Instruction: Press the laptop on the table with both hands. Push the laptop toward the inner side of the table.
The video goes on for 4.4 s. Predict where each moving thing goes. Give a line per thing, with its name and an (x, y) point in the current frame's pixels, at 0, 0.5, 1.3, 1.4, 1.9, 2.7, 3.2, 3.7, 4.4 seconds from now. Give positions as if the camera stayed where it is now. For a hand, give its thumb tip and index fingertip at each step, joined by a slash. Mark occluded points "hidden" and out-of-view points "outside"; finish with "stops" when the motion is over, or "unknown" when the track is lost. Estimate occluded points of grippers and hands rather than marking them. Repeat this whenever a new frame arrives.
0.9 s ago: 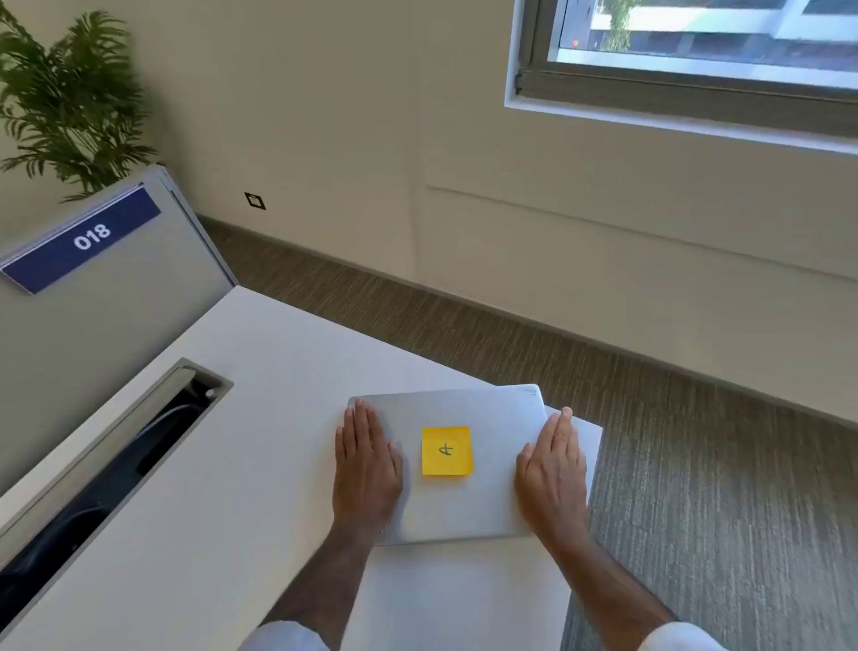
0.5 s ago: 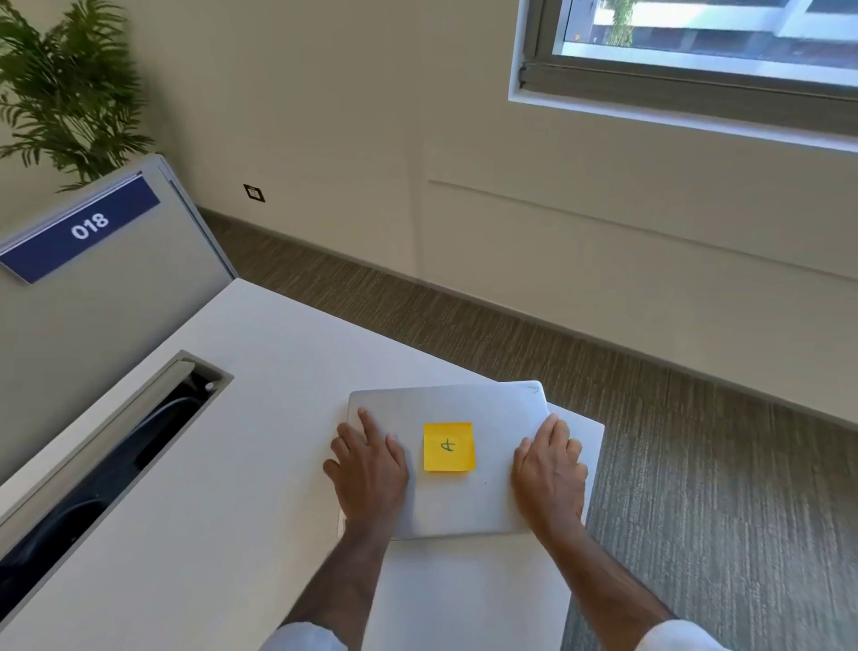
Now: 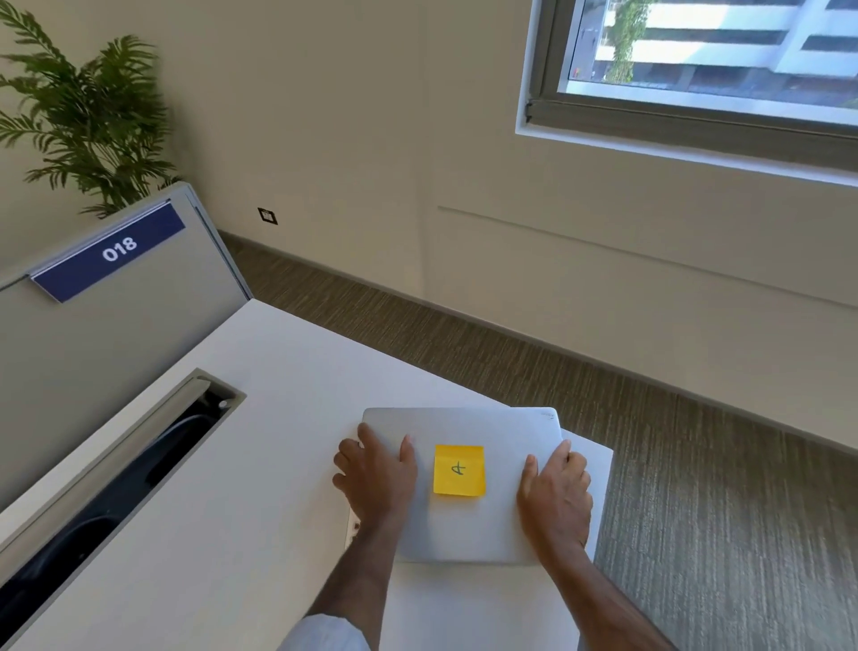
silver laptop with yellow sticky note: (460, 483) (457, 517) outside outside outside outside outside outside outside
left hand: (409, 441)/(372, 445) (396, 465)/(350, 472) outside outside outside outside outside outside outside
right hand: (532, 467)/(568, 455) (535, 495)/(571, 482) (375, 650)/(416, 618) outside/(380, 648) outside outside outside outside outside

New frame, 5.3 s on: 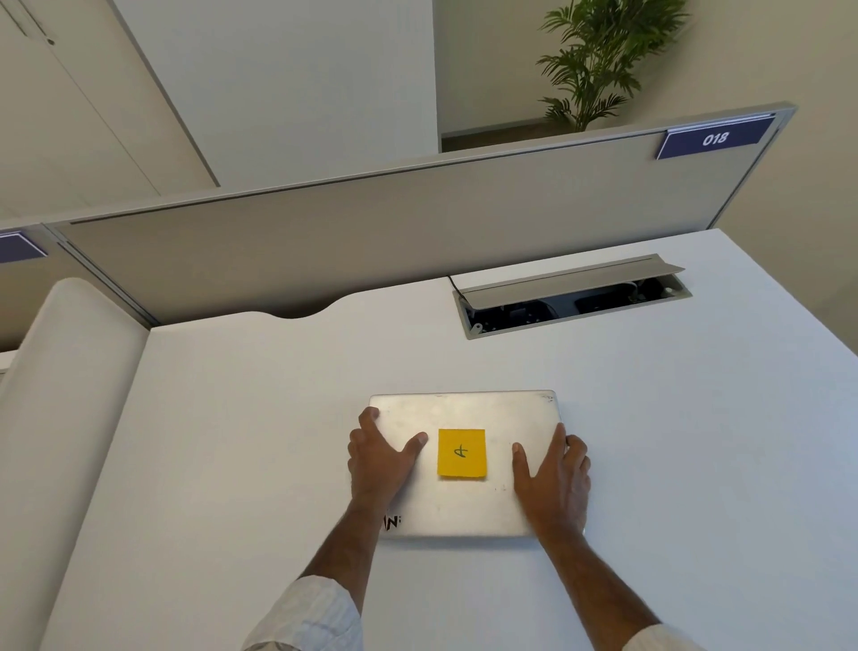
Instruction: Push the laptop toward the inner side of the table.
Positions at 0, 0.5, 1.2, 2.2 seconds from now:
left hand: (425, 434)/(378, 415) (414, 443)/(363, 433) (403, 440)/(359, 433) (402, 441)/(360, 434)
right hand: (519, 452)/(561, 436) (507, 435)/(539, 416) (500, 439)/(531, 421) (504, 434)/(530, 415)

